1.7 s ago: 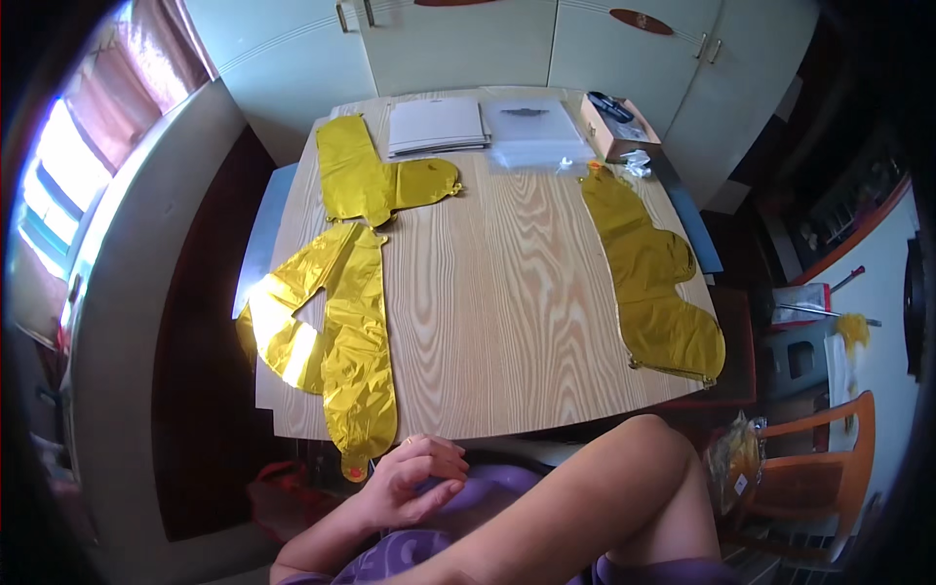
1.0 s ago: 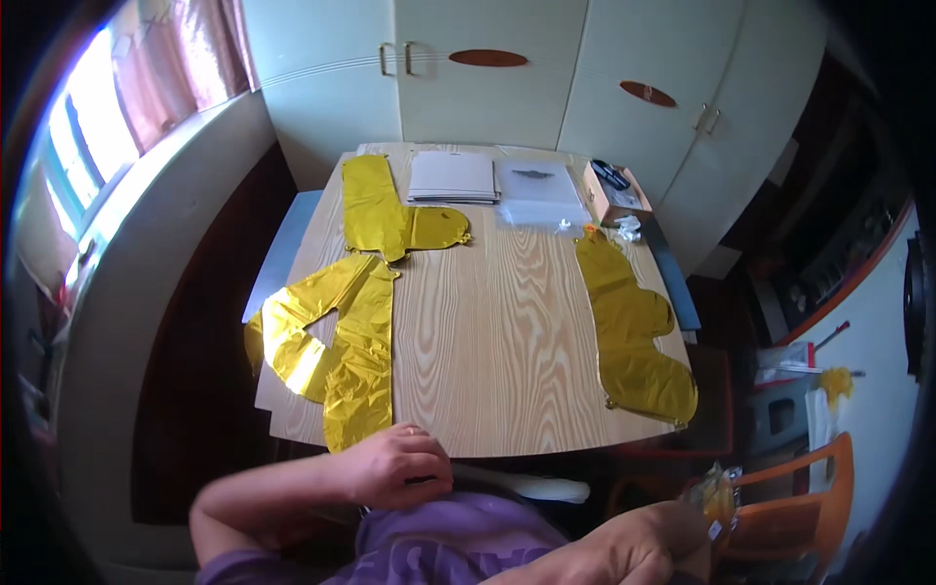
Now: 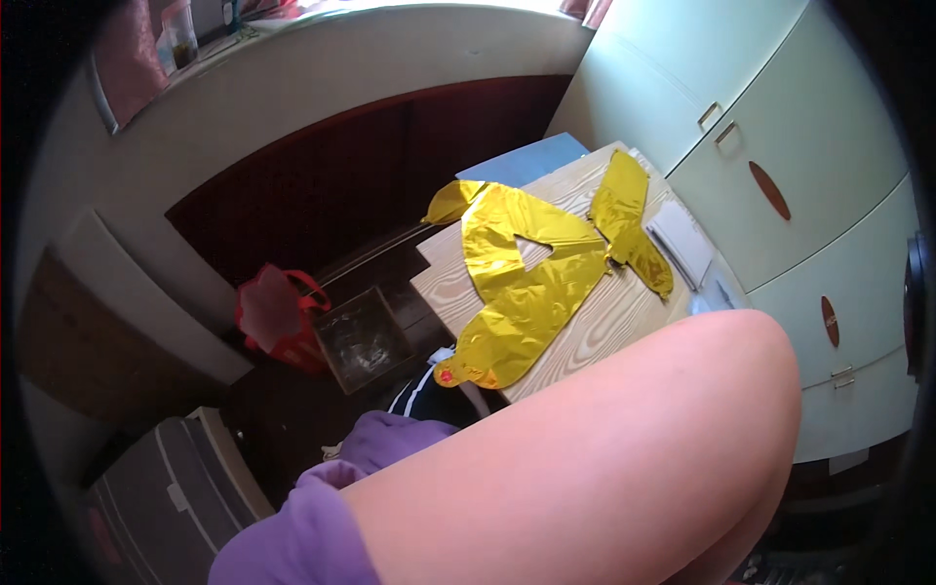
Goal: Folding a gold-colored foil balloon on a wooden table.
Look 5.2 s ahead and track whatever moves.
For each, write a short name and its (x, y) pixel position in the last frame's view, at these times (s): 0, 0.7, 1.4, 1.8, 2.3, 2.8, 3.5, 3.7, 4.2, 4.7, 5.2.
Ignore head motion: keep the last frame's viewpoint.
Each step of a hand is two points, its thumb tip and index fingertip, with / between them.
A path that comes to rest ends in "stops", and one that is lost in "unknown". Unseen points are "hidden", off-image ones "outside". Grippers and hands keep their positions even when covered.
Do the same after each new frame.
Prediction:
left hand: outside (565, 492)/(572, 482) (520, 326)/(524, 312) (505, 220)/(505, 190) (498, 210)/(477, 199) (509, 195)/(488, 180) (490, 345)/(489, 330) (476, 359)/(491, 335) (463, 358)/(476, 341) (443, 380)/(464, 368) (447, 370)/(450, 363)
right hand: (510, 512)/(512, 498) (541, 528)/(536, 519) (632, 436)/(629, 459) (584, 370)/(595, 361) (550, 344)/(562, 309) (562, 329)/(574, 306) (516, 384)/(528, 377) (497, 383)/(516, 370) (494, 362)/(506, 363) (497, 359)/(507, 363) (492, 374)/(501, 372)

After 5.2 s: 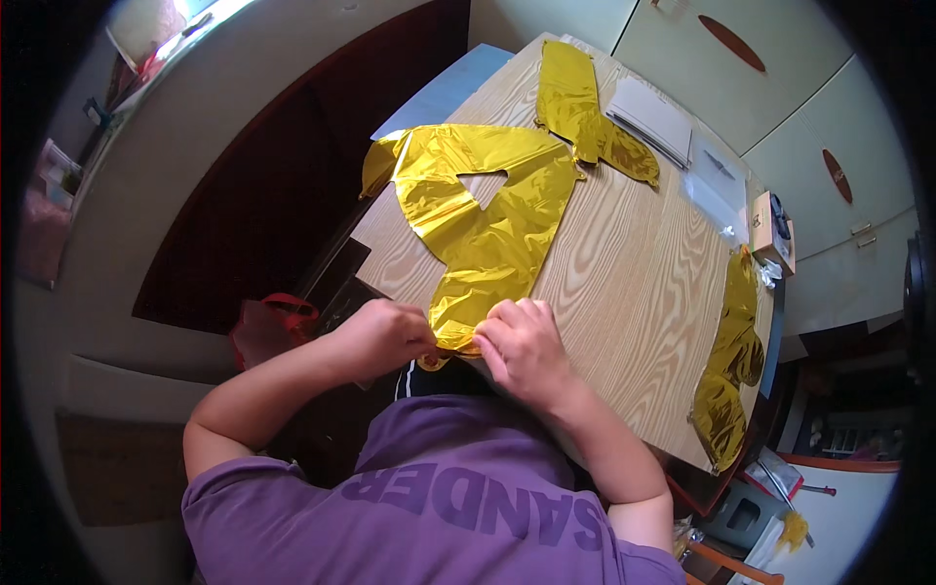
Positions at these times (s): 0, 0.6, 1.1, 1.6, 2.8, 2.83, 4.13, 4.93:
gold foil letter A balloon: (494, 219) (499, 220) (496, 220) (509, 210) (488, 210) (486, 214) (468, 168) (168, 185)
left hand: (428, 353)/(428, 344) (441, 324)/(435, 318) (443, 296)/(422, 300) (467, 317)/(470, 309) (429, 181)/(424, 167) (437, 192)/(429, 170) (385, 106)/(384, 119) (108, 167)/(110, 182)
right hand: (477, 341)/(485, 335) (467, 329)/(475, 325) (507, 331)/(517, 309) (492, 310)/(491, 311) (494, 310)/(517, 278) (494, 308)/(517, 275) (516, 216)/(536, 178) (518, 215)/(538, 178)

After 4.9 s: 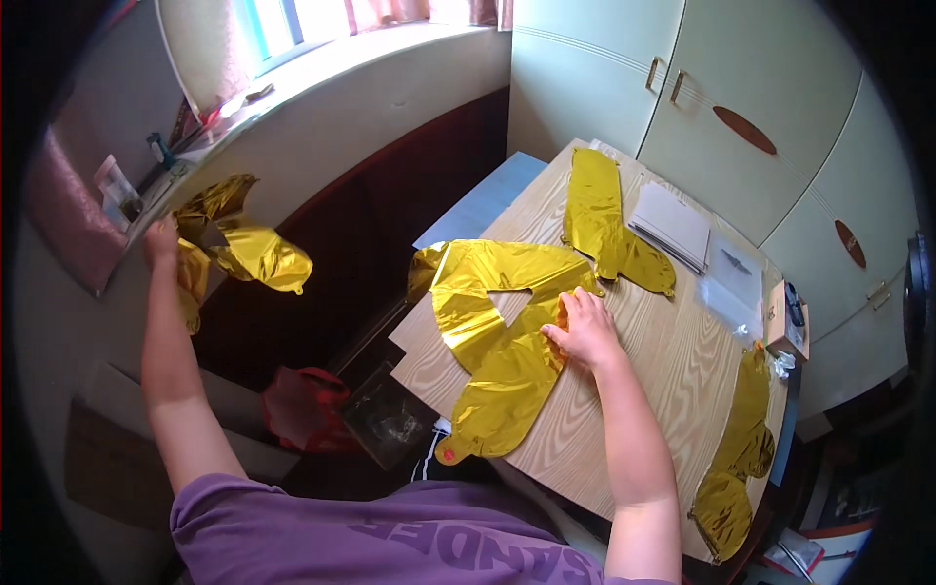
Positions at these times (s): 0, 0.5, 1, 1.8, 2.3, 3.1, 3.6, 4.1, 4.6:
gold foil letter A balloon: (234, 246) (570, 337) (688, 400) (666, 387) (663, 416) (583, 422) stops
gold foil lobed letter balloon: (740, 450) (740, 450) (740, 450) (740, 450) (740, 450) (734, 444) (738, 447) (807, 509) hidden
left hand: (179, 210)/(180, 223) (620, 425)/(613, 419) (594, 359)/(617, 334) (567, 377)/(572, 365) (570, 382)/(597, 358) (656, 407)/(681, 387) (735, 419)/(740, 395) (732, 434)/(747, 383) (741, 429)/(747, 393)
right hand: (548, 329)/(570, 293) (646, 390)/(616, 395) (681, 456)/(715, 426) (696, 362)/(695, 371) (657, 481)/(675, 454) (738, 393)/(747, 400) (752, 396)/(754, 400) (818, 523)/(823, 515) unknown

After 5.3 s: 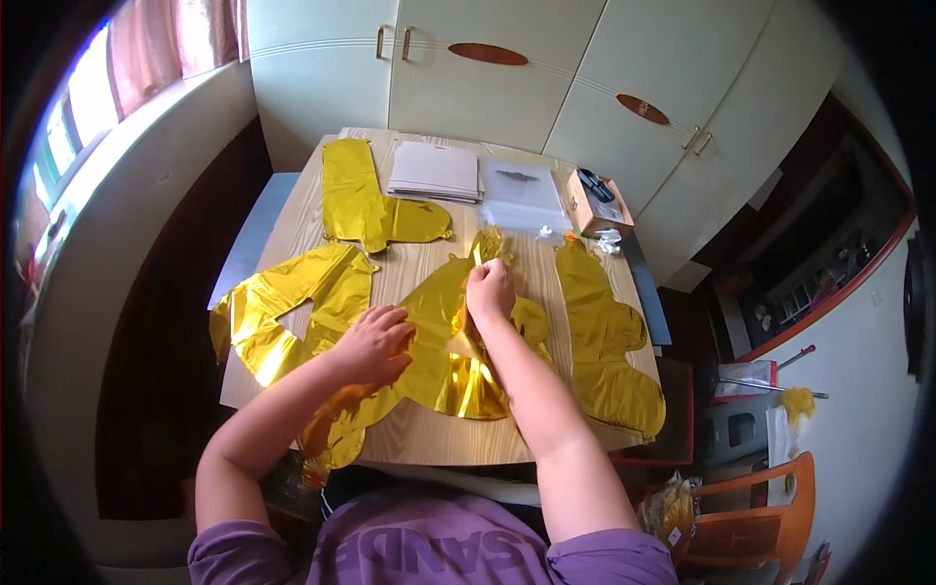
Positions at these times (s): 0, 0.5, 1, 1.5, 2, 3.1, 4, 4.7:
gold foil lobed letter balloon: (505, 325) (474, 354) stops
left hand: (407, 360)/(412, 324) (407, 359)/(415, 328) (413, 368)/(420, 332) (404, 367)/(412, 332) (403, 366)/(409, 332) (439, 340)/(444, 302) (464, 341)/(469, 299) (379, 261)/(386, 263)
right hand: (478, 264)/(483, 272) (483, 306)/(488, 290) (492, 339)/(499, 304) (484, 342)/(492, 308) (483, 340)/(491, 306) (494, 319)/(506, 293) (443, 192)/(448, 194) (375, 241)/(385, 237)

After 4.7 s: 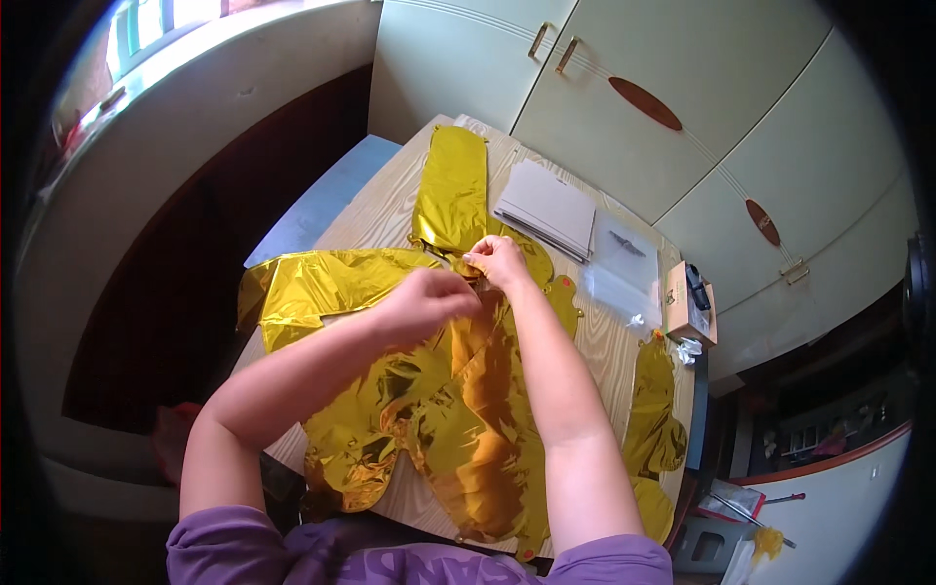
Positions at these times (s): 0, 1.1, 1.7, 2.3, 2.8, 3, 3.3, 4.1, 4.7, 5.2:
gold foil letter L balloon: (456, 212) (453, 211) (455, 210) (459, 208) (457, 208) (457, 208) (459, 206) (468, 206) (444, 155) (386, 99)
left hand: (471, 303)/(475, 305) (439, 265)/(442, 254) (449, 257)/(452, 239) (460, 274)/(461, 265) (465, 265)/(457, 256) (465, 264)/(457, 258) (457, 251)/(460, 227) (470, 227)/(463, 220) (405, 141)/(406, 145) (333, 69)/(332, 79)
right hand: (460, 258)/(471, 257) (470, 268)/(470, 268) (469, 258)/(472, 259) (470, 244)/(476, 250) (481, 267)/(487, 258) (473, 271)/(475, 258) (469, 258)/(476, 255) (454, 285)/(468, 260) (464, 271)/(470, 258) (452, 268)/(463, 249)

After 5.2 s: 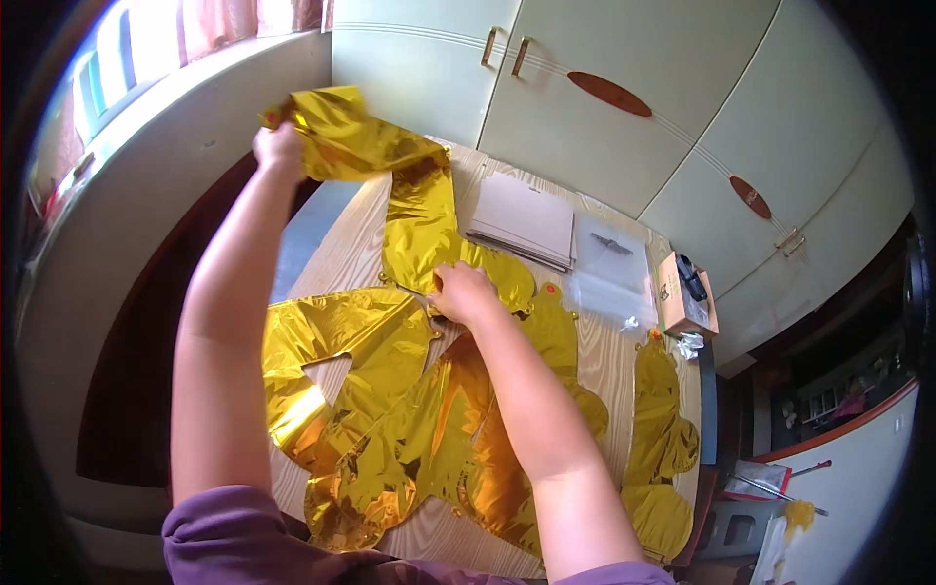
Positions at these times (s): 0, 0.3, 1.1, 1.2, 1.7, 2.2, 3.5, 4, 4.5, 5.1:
gold foil letter L balloon: (348, 135) (285, 110) (569, 368) (560, 374) (628, 473) (540, 456) (528, 485) (518, 502) stops
left hand: (293, 111)/(294, 121) (250, 76)/(253, 77) (518, 424)/(555, 330) (498, 453)/(539, 338) (511, 366)/(511, 327) (464, 525)/(481, 486) (467, 512)/(493, 487) (462, 506)/(490, 480) (456, 504)/(486, 477) (452, 500)/(485, 476)
right hand: (435, 299)/(445, 277) (432, 300)/(443, 282) (630, 387)/(617, 359) (677, 403)/(663, 379) (678, 565)/(686, 554) (561, 541)/(562, 527) outside/(526, 567) outside outside outside

